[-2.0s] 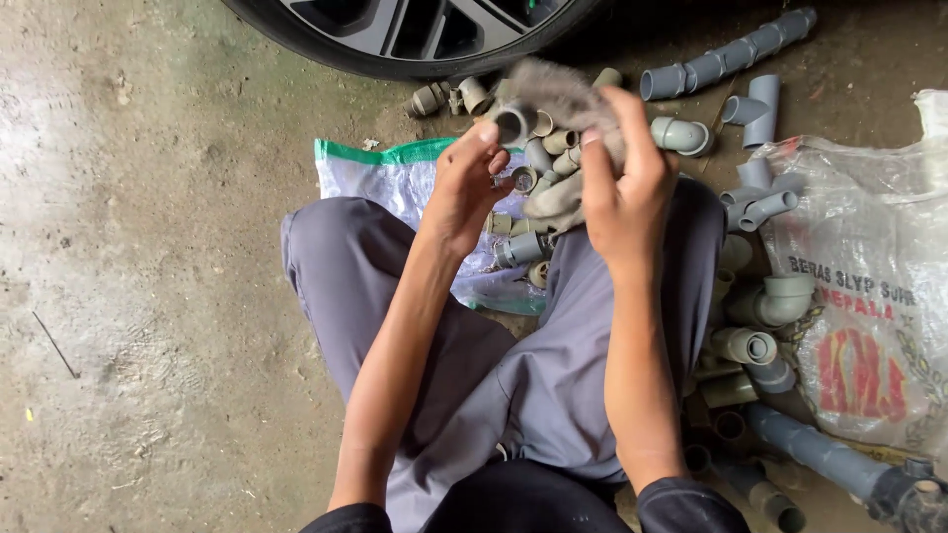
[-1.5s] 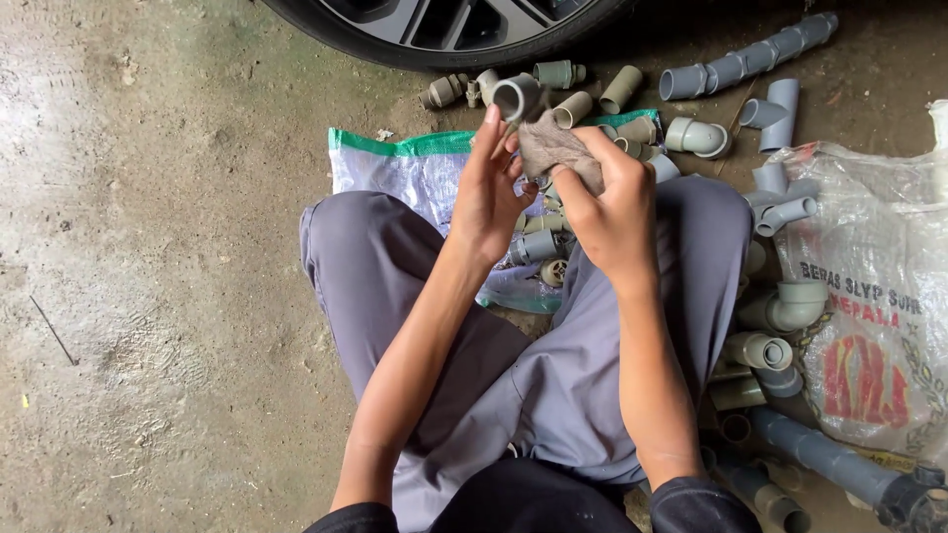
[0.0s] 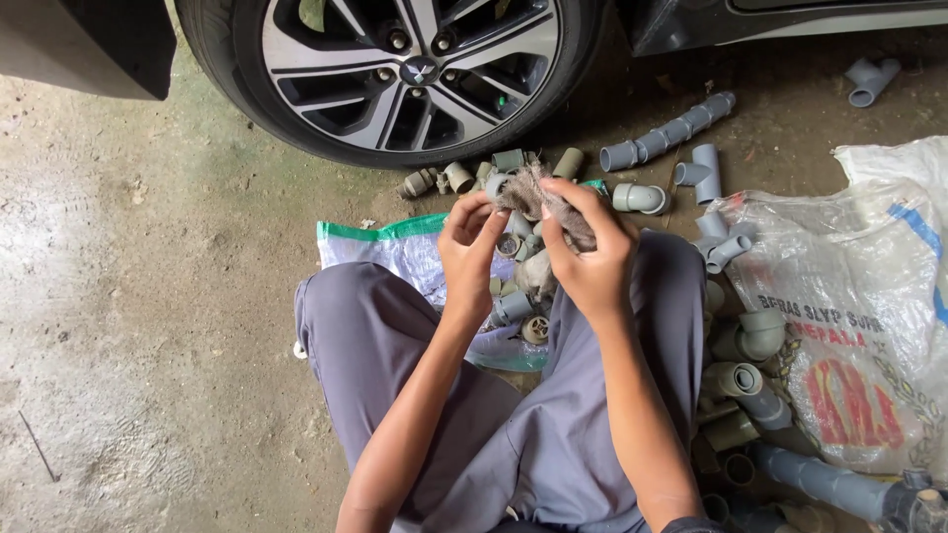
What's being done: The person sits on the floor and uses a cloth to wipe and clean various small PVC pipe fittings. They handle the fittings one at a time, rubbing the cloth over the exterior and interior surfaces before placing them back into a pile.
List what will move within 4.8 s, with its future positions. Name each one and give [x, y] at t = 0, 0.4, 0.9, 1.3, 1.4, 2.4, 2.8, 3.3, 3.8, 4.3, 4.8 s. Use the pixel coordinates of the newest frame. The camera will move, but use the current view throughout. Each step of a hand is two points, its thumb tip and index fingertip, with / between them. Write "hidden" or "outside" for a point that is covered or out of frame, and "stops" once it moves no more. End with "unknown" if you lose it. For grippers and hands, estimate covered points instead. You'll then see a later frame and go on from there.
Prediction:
grey-brown cloth rag: [548, 210] [549, 219] [541, 221] [541, 223] [541, 225] [575, 233] [573, 221] [557, 237] [541, 232] [549, 232] [567, 237]
small grey PVC end cap: [499, 188] [505, 192] [499, 201] [504, 198] [501, 201] [516, 214] [518, 207] [510, 217] [506, 220] [502, 210] [518, 220]
left hand: [506, 204]/[495, 191] [513, 206]/[499, 199] [520, 213]/[490, 209] [485, 206]/[482, 204] [480, 203]/[480, 206] [521, 224]/[512, 201] [523, 216]/[512, 189] [503, 201]/[508, 199] [495, 198]/[504, 220] [495, 196]/[496, 183] [518, 223]/[510, 194]
right hand: [548, 200]/[543, 179] [545, 220]/[539, 188] [538, 214]/[519, 197] [538, 222]/[520, 207] [539, 223]/[522, 206] [550, 215]/[550, 203] [551, 210]/[561, 192] [540, 218]/[531, 210] [528, 214]/[525, 212] [534, 219]/[528, 199] [545, 219]/[549, 214]

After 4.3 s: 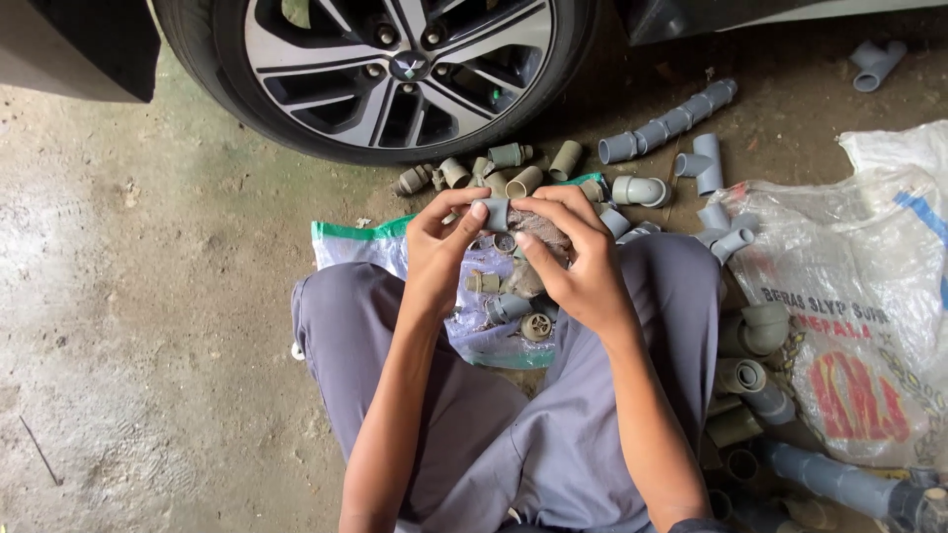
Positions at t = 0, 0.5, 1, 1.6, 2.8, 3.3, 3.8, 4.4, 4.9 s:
grey-brown cloth rag: [541, 237] [560, 241] [580, 231] [577, 226] [570, 222] [565, 227] [565, 227] [541, 225] [575, 213]
small grey PVC end cap: [493, 213] [509, 223] [531, 209] [533, 209] [525, 206] [519, 212] [516, 217] [500, 216] [518, 211]
left hand: [485, 199]/[487, 184] [510, 226]/[502, 196] [510, 214]/[501, 163] [513, 219]/[502, 168] [509, 218]/[508, 189] [509, 225]/[516, 191] [523, 236]/[511, 188] [512, 229]/[486, 207] [524, 236]/[496, 220]
right hand: [524, 223]/[519, 203] [537, 222]/[541, 217] [563, 212]/[565, 200] [566, 207]/[564, 203] [566, 203]/[563, 194] [558, 210]/[557, 200] [560, 212]/[557, 203] [542, 226]/[546, 203] [567, 207]/[575, 191]

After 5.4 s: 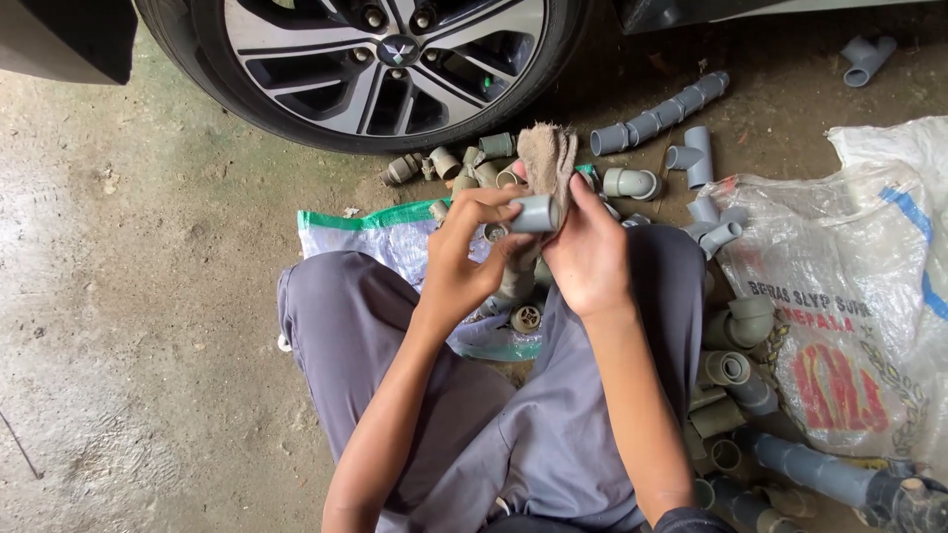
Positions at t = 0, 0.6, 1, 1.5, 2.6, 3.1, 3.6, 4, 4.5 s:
grey-brown cloth rag: [545, 170] [546, 233] [538, 231] [584, 171] [542, 233] [564, 264] [572, 277] [563, 259] [507, 211]
small grey PVC end cap: [532, 215] [534, 227] [536, 235] [539, 245] hidden [542, 231] [558, 242] [554, 223] [504, 177]
left hand: [530, 230]/[515, 214] [531, 244]/[528, 233] [525, 242]/[520, 224] [535, 251]/[535, 215] [529, 248]/[524, 218] [544, 245]/[543, 218] [559, 252]/[544, 191] [551, 226]/[545, 183] [444, 150]/[473, 138]
right hand: [571, 179]/[544, 161] [618, 220]/[586, 264] [566, 224]/[549, 188] [581, 192]/[593, 163] [546, 230]/[540, 192] [584, 198]/[554, 204] [581, 195]/[548, 201] [560, 207]/[550, 192] [515, 128]/[497, 157]

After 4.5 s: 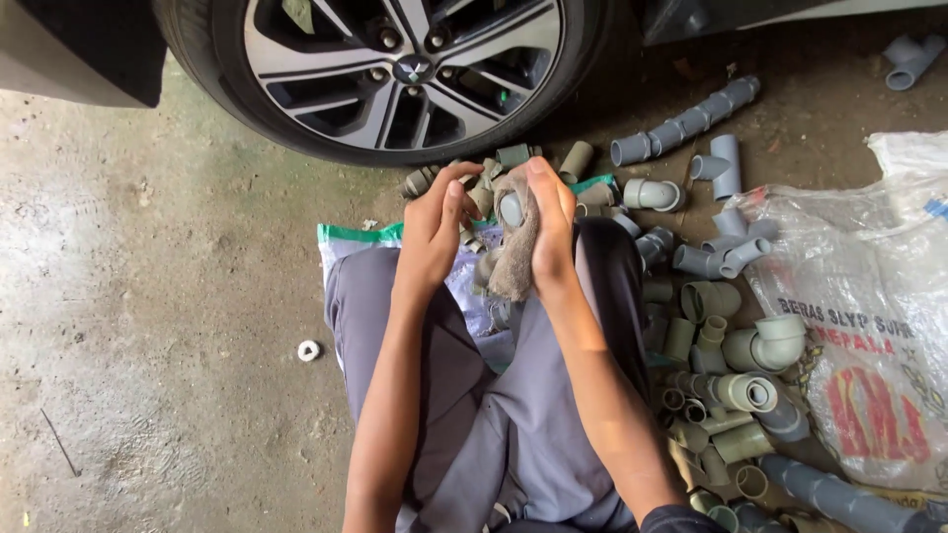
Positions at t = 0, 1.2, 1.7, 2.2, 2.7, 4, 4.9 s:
grey-brown cloth rag: [514, 244] [571, 419] [558, 277] [480, 243] [498, 221] [512, 287] [490, 328]
small grey PVC end cap: [511, 210] [594, 349] [556, 202] [465, 196] [439, 185] [452, 217] [429, 215]
left hand: [451, 184]/[481, 170] [577, 332]/[560, 275] [556, 210]/[561, 169] [483, 214]/[467, 159] [465, 200]/[420, 167] [447, 224]/[439, 179] [381, 207]/[442, 194]
right hand: [522, 163]/[505, 190] [655, 318]/[634, 337] [587, 190]/[574, 166] [503, 186]/[488, 136] [529, 165]/[512, 145] [489, 234]/[489, 221] [454, 280]/[457, 262]

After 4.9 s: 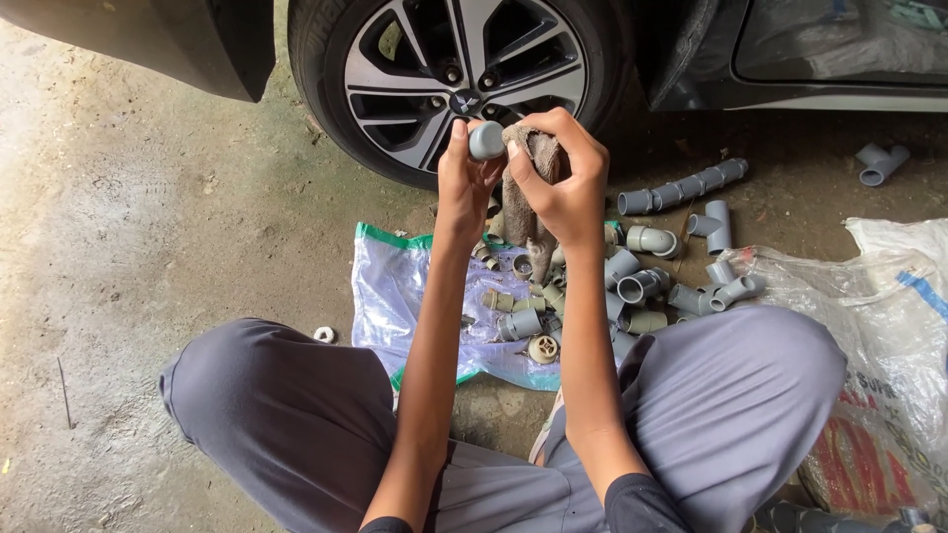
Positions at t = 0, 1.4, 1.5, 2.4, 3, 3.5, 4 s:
grey-brown cloth rag: [529, 181] [529, 173] [530, 171] [549, 176] [544, 171] [622, 179] [647, 234]
small grey PVC end cap: [486, 141] [479, 118] [482, 125] [494, 112] [504, 113] [594, 117] [674, 156]
left hand: [456, 125]/[496, 131] [487, 129]/[457, 93] [490, 130]/[460, 92] [507, 128]/[472, 85] [520, 131]/[486, 87] [600, 133]/[578, 94] [651, 204]/[650, 157]
right hand: [511, 140]/[516, 125] [519, 125]/[521, 110] [519, 123]/[521, 108] [524, 126]/[529, 109] [532, 127]/[529, 122] [608, 135]/[604, 115] [691, 178]/[681, 170]

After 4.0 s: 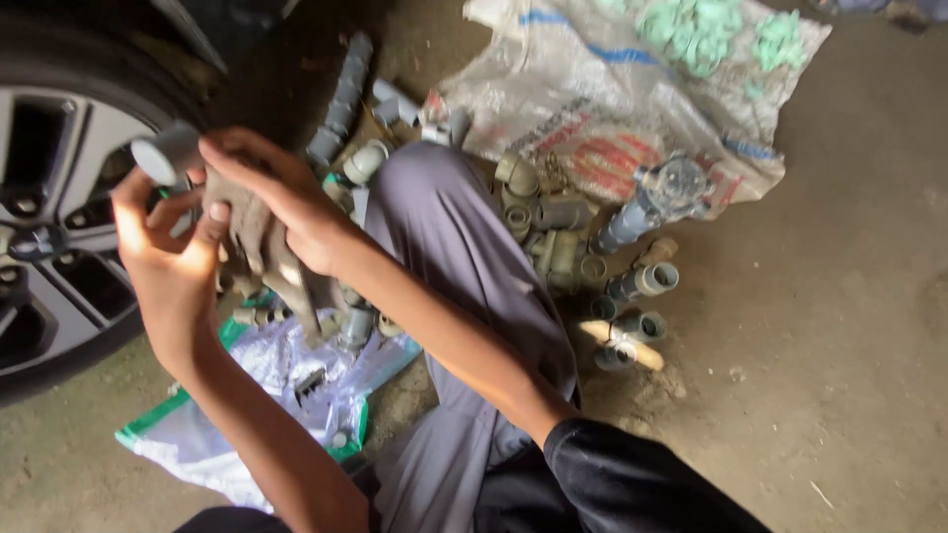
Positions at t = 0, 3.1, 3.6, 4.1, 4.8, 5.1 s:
grey-brown cloth rag: [252, 230] hidden [214, 218] [274, 191] [250, 309] [270, 253]
small grey PVC end cap: [167, 152] [638, 326] [617, 320] hidden hidden hidden
right hand: [208, 154]/[198, 152] [628, 322]/[634, 313] [621, 328]/[608, 304] [565, 334]/[561, 301] [257, 326]/[224, 278] [266, 263]/[254, 245]

